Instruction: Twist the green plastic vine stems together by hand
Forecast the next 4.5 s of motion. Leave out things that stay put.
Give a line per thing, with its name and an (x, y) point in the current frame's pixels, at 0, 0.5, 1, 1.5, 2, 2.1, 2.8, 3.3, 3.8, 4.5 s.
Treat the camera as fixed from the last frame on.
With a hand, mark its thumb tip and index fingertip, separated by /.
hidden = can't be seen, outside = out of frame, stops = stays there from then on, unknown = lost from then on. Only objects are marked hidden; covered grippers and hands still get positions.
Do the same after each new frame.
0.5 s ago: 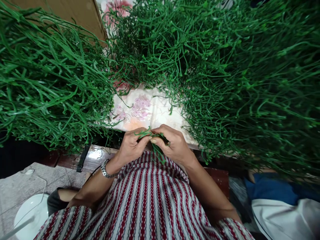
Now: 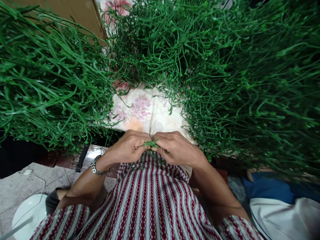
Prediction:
bunch of green plastic vine stems: (152, 144) (157, 136) (158, 135) (154, 150) (157, 139) (157, 139) (154, 148) (155, 142) (157, 138) (154, 142)
left hand: (149, 144)/(147, 152) (153, 130)/(149, 136) (154, 134)/(152, 142) (155, 155)/(145, 160) (154, 133)/(153, 133) (154, 134)/(152, 136) (153, 145)/(149, 145) (155, 144)/(157, 147) (158, 138)/(157, 133) (156, 144)/(145, 146)
right hand: (153, 147)/(155, 150) (160, 130)/(159, 132) (157, 136)/(159, 136) (163, 157)/(163, 159) (149, 140)/(154, 138) (151, 140)/(153, 141) (157, 151)/(155, 152) (156, 141)/(157, 143) (158, 137)/(158, 138) (155, 143)/(157, 145)

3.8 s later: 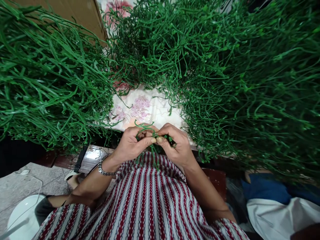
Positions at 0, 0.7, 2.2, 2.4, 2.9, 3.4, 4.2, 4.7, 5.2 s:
bunch of green plastic vine stems: (156, 139) (154, 142) (160, 142) (163, 144) (168, 135) (210, 148) (160, 142) (164, 155) (197, 145)
thin curled green plastic stem: hidden hidden hidden hidden (149, 123) (145, 121) (143, 121) (146, 119) (138, 116)
left hand: (157, 139)/(157, 134) (156, 145)/(145, 147) (158, 138)/(145, 146) (158, 128)/(151, 139) (159, 130)/(147, 137) (153, 123)/(140, 132) (154, 122)/(145, 134) (156, 117)/(146, 131) (148, 119)/(143, 129)
right hand: (157, 138)/(158, 139) (154, 144)/(156, 146) (156, 144)/(160, 148) (160, 142)/(161, 147) (166, 127)/(165, 136) (214, 136)/(205, 142) (156, 139)/(157, 145) (158, 152)/(163, 163) (187, 143)/(183, 144)

